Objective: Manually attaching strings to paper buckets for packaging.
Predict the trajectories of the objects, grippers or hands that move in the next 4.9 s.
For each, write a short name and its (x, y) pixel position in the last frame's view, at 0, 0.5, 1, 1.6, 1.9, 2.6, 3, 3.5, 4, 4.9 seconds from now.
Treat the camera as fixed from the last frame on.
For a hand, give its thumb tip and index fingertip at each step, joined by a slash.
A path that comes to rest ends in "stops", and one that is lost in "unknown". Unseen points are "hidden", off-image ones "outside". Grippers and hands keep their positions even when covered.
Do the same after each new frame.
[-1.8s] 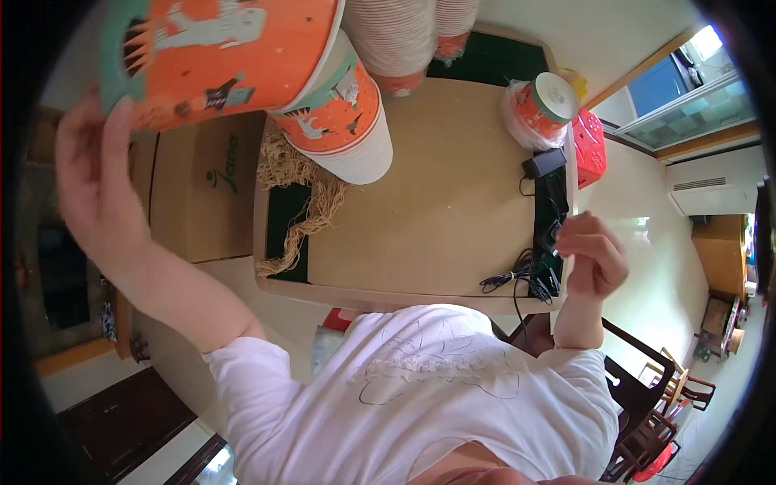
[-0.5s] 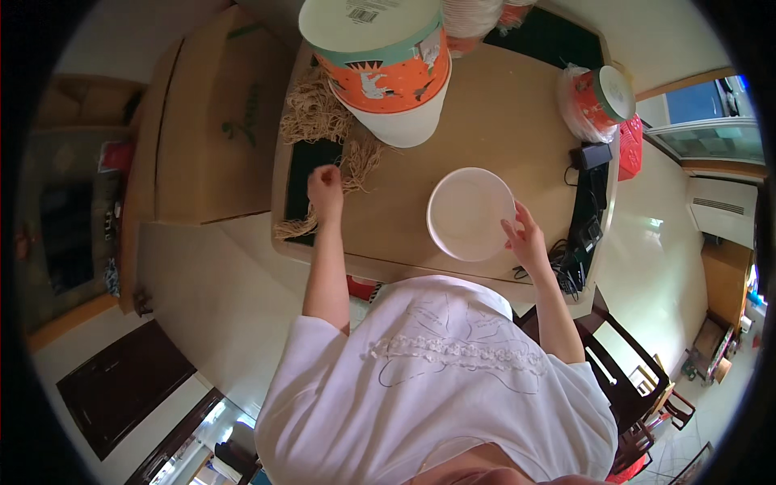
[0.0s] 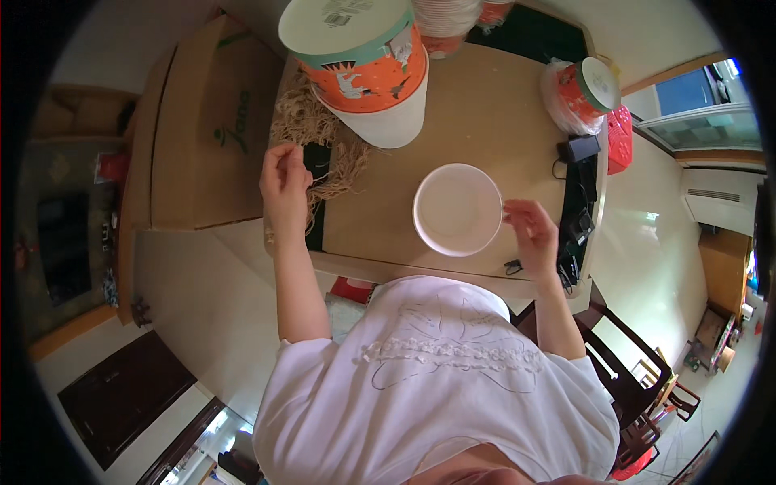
orange paper bucket with white interior: (457, 210) (457, 210) (445, 229) (456, 238) (434, 227) (418, 219) (415, 219) (418, 219) (405, 209) (404, 213)
tan twine string: (318, 184) (453, 161) (452, 169) (480, 174) (491, 175) (475, 198) (465, 213) (466, 205) (464, 213) (436, 205)
left hand: (295, 151)/(298, 151) (442, 161)/(436, 157) (447, 170)/(443, 167) (471, 187)/(469, 167) (468, 257)/(463, 231) (466, 227)/(467, 222) (464, 231)/(465, 228) (471, 237)/(469, 234) (447, 229)/(444, 201) (434, 235)/(429, 195)
right hand: (511, 217)/(507, 204) (476, 165)/(477, 147) (483, 228)/(489, 225) (487, 173)/(483, 172) (500, 178)/(492, 177) (484, 222)/(492, 198) (470, 229)/(471, 214) (474, 234)/(475, 221) (469, 215)/(470, 213) (443, 208)/(444, 201)

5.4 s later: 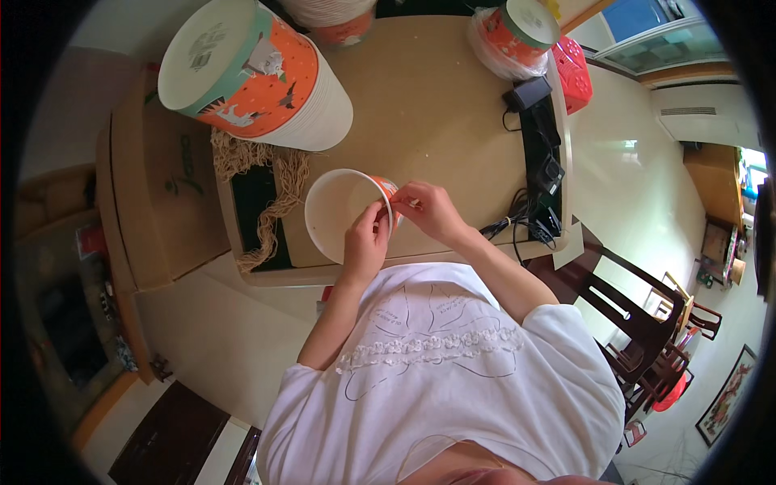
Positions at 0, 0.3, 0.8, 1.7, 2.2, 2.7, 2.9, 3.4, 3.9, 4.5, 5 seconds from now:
orange paper bucket with white interior: (348, 215) (351, 214) (356, 216) (357, 222) (357, 222) (361, 225) (360, 224) (357, 224) (356, 222) (356, 222) (357, 214)
tan twine string: (389, 202) (399, 210) (406, 191) (379, 189) (380, 203) (391, 219) (354, 208) (345, 226) (341, 235) stops
left hand: (384, 216)/(386, 199) (393, 215)/(391, 214) (399, 210)/(397, 210) (384, 213)/(383, 207) (397, 216)/(396, 209) (364, 220)/(361, 217) (294, 219)/(289, 217) (404, 222)/(394, 207) (392, 213)/(393, 210) stops
right hand: (396, 206)/(395, 200) (408, 216)/(404, 206) (422, 184)/(422, 182) (396, 212)/(395, 206) (395, 208)/(395, 204) (409, 230)/(410, 226) (407, 231)/(408, 228) (406, 226)/(403, 223) (392, 202)/(390, 198) (401, 211)/(397, 205) (403, 216)/(401, 209)

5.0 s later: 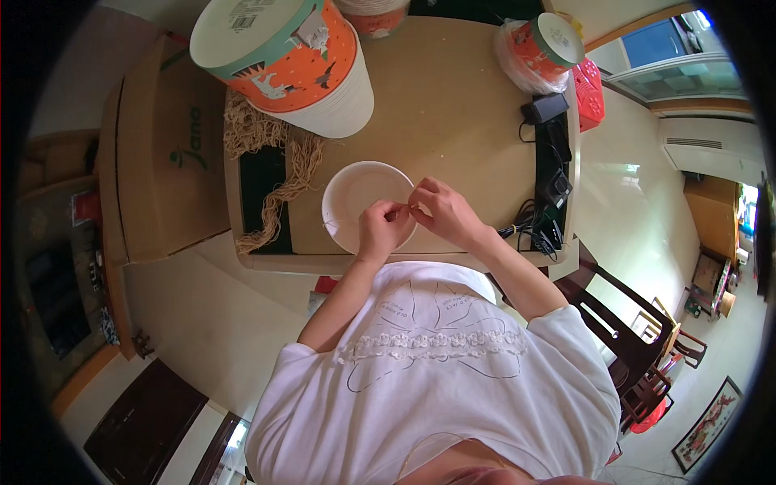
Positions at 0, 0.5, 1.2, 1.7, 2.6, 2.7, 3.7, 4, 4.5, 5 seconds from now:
tan twine string: (348, 221) (349, 232) (345, 239) (346, 237) (346, 235) (346, 235) (346, 236) (348, 239) (349, 244) (352, 235)
left hand: (404, 207)/(404, 206) (406, 207)/(404, 205) (404, 207)/(410, 212) (408, 208)/(408, 205) (406, 208)/(406, 202) (406, 207)/(406, 202) (402, 210)/(404, 209) (406, 204)/(413, 216) (415, 213)/(420, 217) (416, 215)/(411, 214)
right hand: (415, 212)/(414, 206) (414, 209)/(413, 203) (416, 205)/(414, 202) (416, 204)/(413, 202) (417, 204)/(415, 202) (417, 204)/(415, 202) (417, 210)/(416, 206) (417, 233)/(414, 225) (417, 232)/(414, 225) (416, 206)/(416, 202)

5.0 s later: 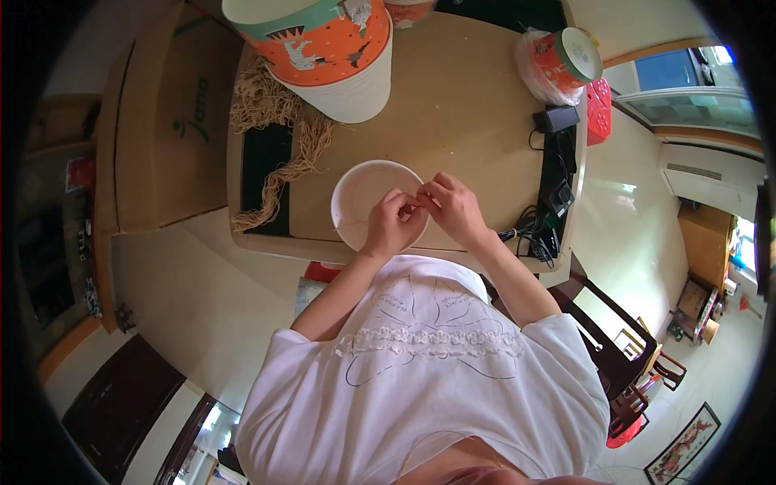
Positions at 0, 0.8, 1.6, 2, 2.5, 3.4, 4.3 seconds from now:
tan twine string: (355, 222) (357, 219) (354, 229) (355, 226) (354, 231) (356, 230) (415, 210)

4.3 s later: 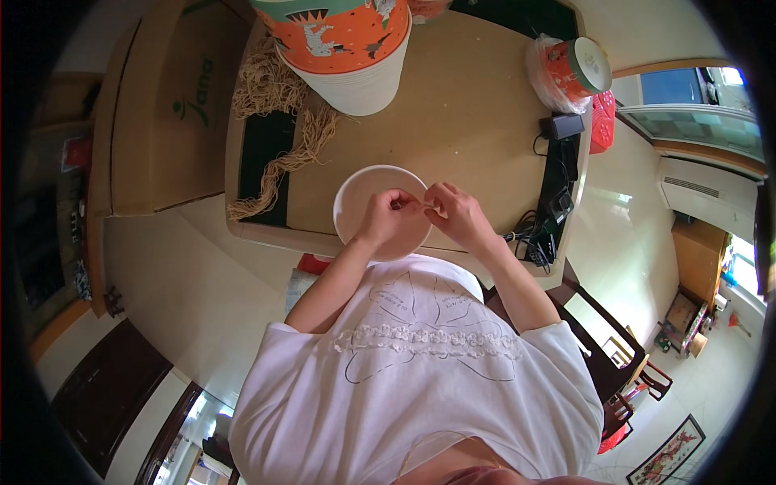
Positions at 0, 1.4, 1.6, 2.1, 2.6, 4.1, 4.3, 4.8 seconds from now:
orange paper bucket with white interior: (380, 212) (380, 195) stops
tan twine string: (417, 207) (354, 214) (355, 215) (354, 212) (354, 210) stops
right hand: (430, 212)/(431, 201) (428, 196)/(435, 201) (429, 196)/(436, 202) (429, 194)/(434, 198) (431, 209)/(432, 206) stops

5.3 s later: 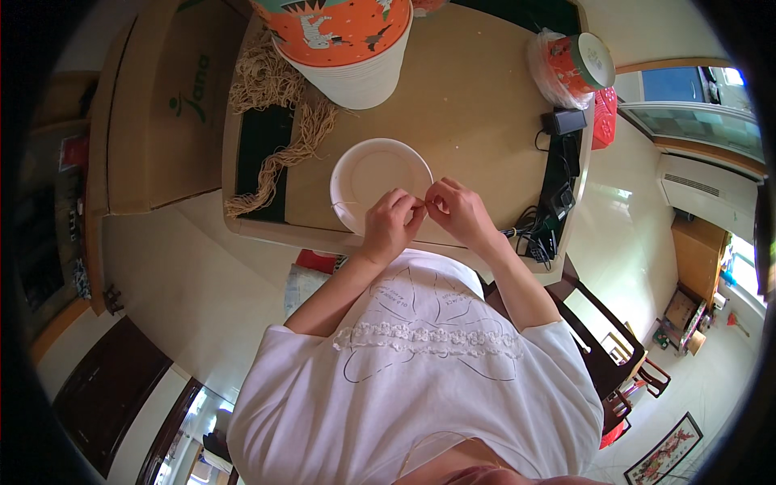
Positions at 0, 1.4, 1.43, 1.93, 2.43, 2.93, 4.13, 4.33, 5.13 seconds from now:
tan twine string: (355, 202) (411, 207) (411, 207) (407, 200) (410, 193) (358, 215) stops
left hand: (421, 210)/(417, 209) (409, 212)/(410, 200) (408, 211)/(409, 198) (401, 199)/(397, 200) (405, 197)/(401, 197) (418, 208)/(420, 192) (417, 208)/(415, 201) stops

